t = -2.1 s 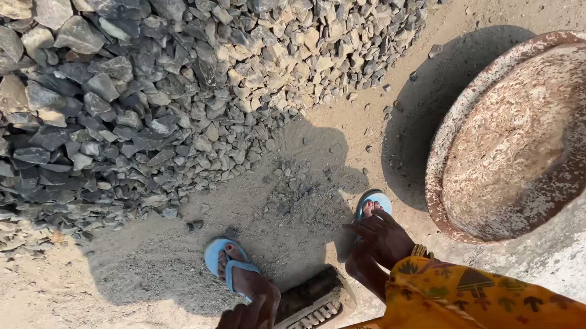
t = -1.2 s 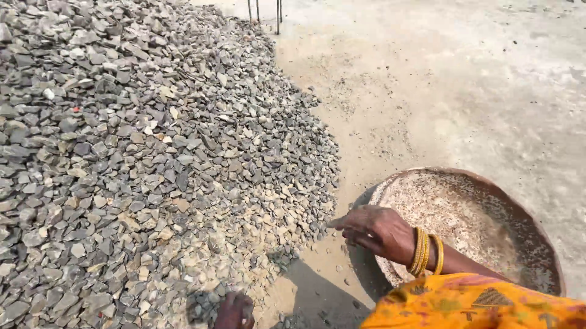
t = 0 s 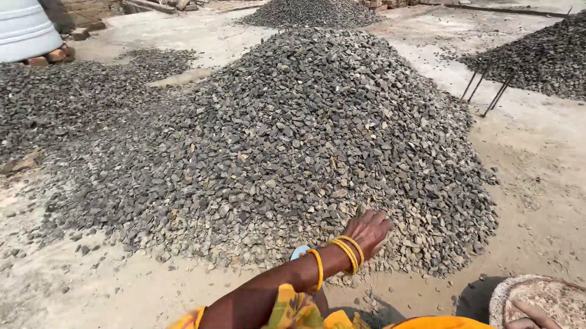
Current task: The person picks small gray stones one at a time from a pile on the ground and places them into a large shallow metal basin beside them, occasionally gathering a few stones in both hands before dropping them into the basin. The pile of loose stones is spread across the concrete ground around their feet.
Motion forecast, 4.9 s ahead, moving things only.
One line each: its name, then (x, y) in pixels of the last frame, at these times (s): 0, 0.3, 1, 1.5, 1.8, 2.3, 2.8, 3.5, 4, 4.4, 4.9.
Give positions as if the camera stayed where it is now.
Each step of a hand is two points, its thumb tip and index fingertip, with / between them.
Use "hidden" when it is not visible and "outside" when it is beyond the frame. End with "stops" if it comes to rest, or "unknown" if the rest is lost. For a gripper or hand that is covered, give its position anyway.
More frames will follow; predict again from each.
left hand: (381, 242)/(388, 227) (407, 281)/(428, 262) (352, 243)/(363, 235) (368, 189)/(370, 180) (387, 138)/(382, 117) (385, 182)/(391, 165) (377, 248)/(388, 236) (386, 257)/(390, 234) (391, 263)/(390, 245) (390, 265)/(392, 250) (392, 278)/(392, 253)
right hand: (551, 316)/(517, 298) (507, 269)/(475, 265) (425, 279)/(412, 275) (438, 199)/(449, 182) (440, 173)/(457, 164) (405, 194)/(415, 171) (408, 252)/(399, 229) (413, 254)/(409, 239) (398, 268)/(398, 254) (421, 257)/(430, 246) (403, 276)/(412, 249)

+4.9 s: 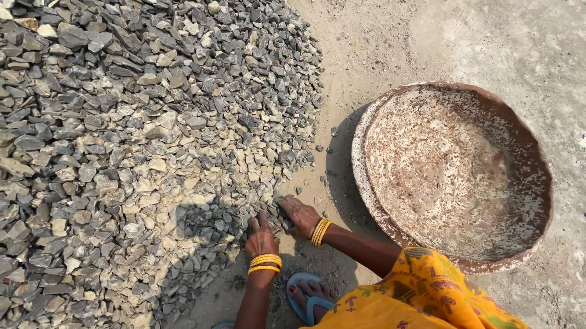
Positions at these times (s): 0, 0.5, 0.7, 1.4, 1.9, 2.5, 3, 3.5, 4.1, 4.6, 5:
handful of gray stones: (274, 218) (274, 223) (279, 224) (394, 161) (392, 172) (392, 172) (392, 172) (392, 172) (392, 172) (392, 172) hidden
handful of gray and tan stones: hidden hidden hidden hidden hidden hidden hidden (266, 222) (267, 226) (312, 198) (390, 179)
left hand: (278, 240)/(261, 211) (280, 234)/(267, 211) (281, 231)/(271, 211) (305, 213)/(286, 191) (240, 179)/(217, 146) (263, 219)/(252, 199) (270, 236)/(251, 206) (263, 240)/(253, 211) (265, 239)/(252, 216) (311, 211)/(301, 183) (332, 218)/(316, 190)
right hand: (287, 233)/(277, 196) (283, 243)/(270, 212) (289, 242)/(271, 212) (376, 170)/(377, 150) (255, 151)/(234, 122) (290, 184)/(277, 165) (287, 224)/(271, 194) (278, 236)/(264, 213) (277, 242)/(261, 210) (316, 219)/(310, 182) (392, 188)/(400, 158)

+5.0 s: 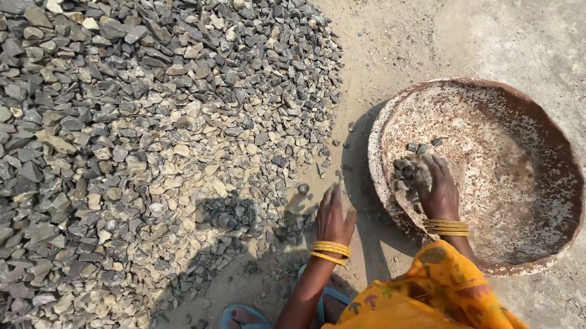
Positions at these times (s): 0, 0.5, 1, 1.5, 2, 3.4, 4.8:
left hand: (352, 209)/(337, 180) (258, 241)/(233, 217) (268, 252)/(242, 229) (281, 255)/(255, 221) (281, 246)/(262, 216) (101, 286)/(29, 312) (257, 225)/(235, 200)
right hand: (414, 183)/(425, 153) (269, 238)/(258, 215) (309, 241)/(308, 207) (288, 252)/(276, 214) (285, 245)/(274, 216) (184, 269)/(132, 248) (266, 219)/(251, 191)

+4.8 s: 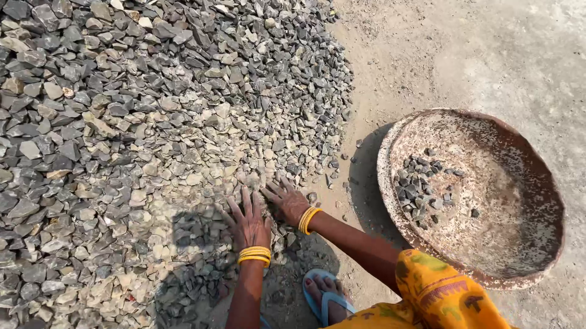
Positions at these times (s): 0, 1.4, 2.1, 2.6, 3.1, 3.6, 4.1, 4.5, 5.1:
handful of gray stones: hidden (273, 221) hidden hidden (298, 224) (415, 196) (416, 202) hidden hidden
left hand: (270, 218)/(252, 192) (279, 228)/(268, 210) unknown
right hand: (276, 216)/(264, 188) (293, 248)/(279, 213) unknown

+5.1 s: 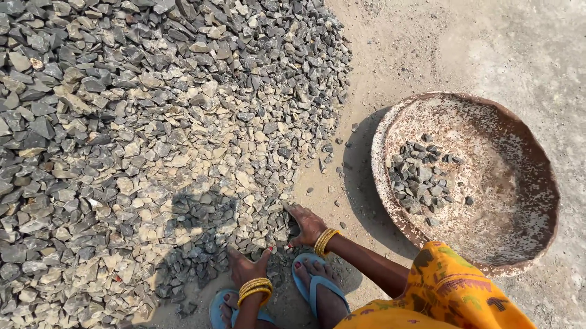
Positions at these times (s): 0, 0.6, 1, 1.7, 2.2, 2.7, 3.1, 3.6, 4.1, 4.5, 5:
handful of gray stones: (269, 234) (256, 239) (264, 235) (426, 184) hidden hidden hidden hidden hidden hidden hidden
handful of gray stones: hidden hidden hidden hidden hidden hidden (283, 214) (272, 214) (279, 210) (366, 159) hidden
left hand: (269, 250)/(227, 248) (269, 250)/(227, 236) (275, 245)/(246, 223) (363, 199)/(346, 168) unknown
right hand: (291, 246)/(285, 203) (276, 255)/(255, 213) (283, 257)/(261, 217) (424, 192)/(434, 166) unknown

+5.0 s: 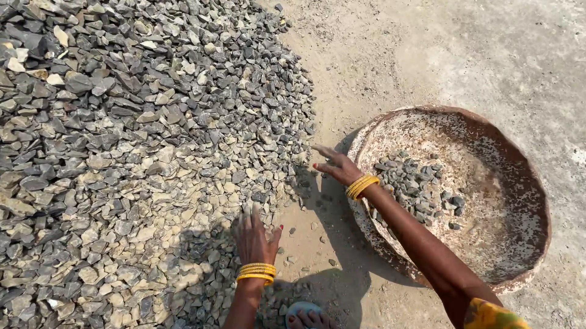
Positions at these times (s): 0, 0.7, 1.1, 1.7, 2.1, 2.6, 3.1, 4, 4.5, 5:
handful of gray stones: hidden hidden hidden hidden hidden hidden (243, 251) (253, 254) (266, 249) (267, 256)
left hand: (278, 230)/(251, 204) (268, 145)/(253, 106) (258, 200)/(250, 161) (185, 150)/(155, 117) (207, 189)/(201, 163) (239, 265)/(232, 235) (224, 269)/(216, 247) (250, 272)/(232, 253) (263, 276)/(241, 254) (270, 275)/(249, 249)
right hand: (315, 166)/(312, 145) (265, 126)/(271, 101) (257, 190)/(259, 161) (202, 139)/(199, 110) (219, 196)/(211, 167) (260, 264)/(244, 243) (267, 249)/(254, 224) (267, 256)/(265, 234) (286, 240)/(286, 221) (281, 271)/(271, 234)

